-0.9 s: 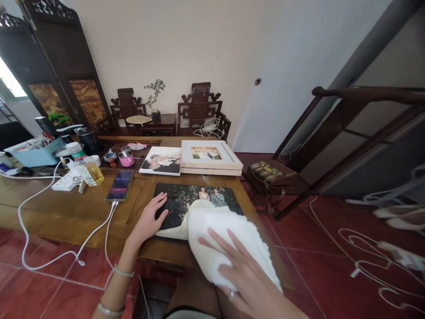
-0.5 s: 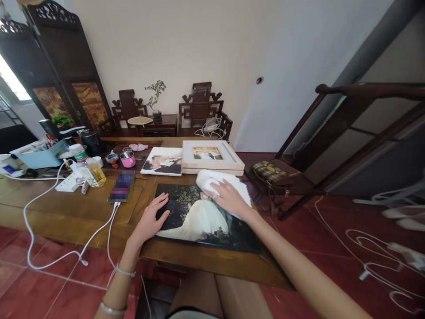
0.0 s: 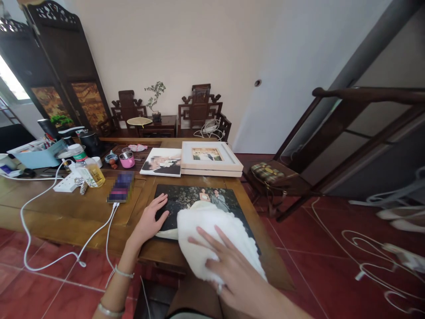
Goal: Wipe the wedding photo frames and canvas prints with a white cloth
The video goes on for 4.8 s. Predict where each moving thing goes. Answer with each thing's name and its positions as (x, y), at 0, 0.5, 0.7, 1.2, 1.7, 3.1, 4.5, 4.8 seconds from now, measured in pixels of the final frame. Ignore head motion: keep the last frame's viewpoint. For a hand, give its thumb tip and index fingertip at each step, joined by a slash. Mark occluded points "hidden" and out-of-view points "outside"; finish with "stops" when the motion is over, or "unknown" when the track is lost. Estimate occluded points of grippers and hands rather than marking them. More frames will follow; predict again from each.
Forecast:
white cloth: (218, 241) (213, 200) (212, 239) (208, 195) (204, 219) (202, 211) (194, 194) (177, 189)
right hand: (216, 275)/(205, 275) (200, 212)/(195, 212) (204, 269)/(194, 268) (193, 203)/(189, 201) (199, 244)/(190, 243) (188, 233)/(182, 230) (176, 194)/(174, 192) (161, 183)/(160, 182)

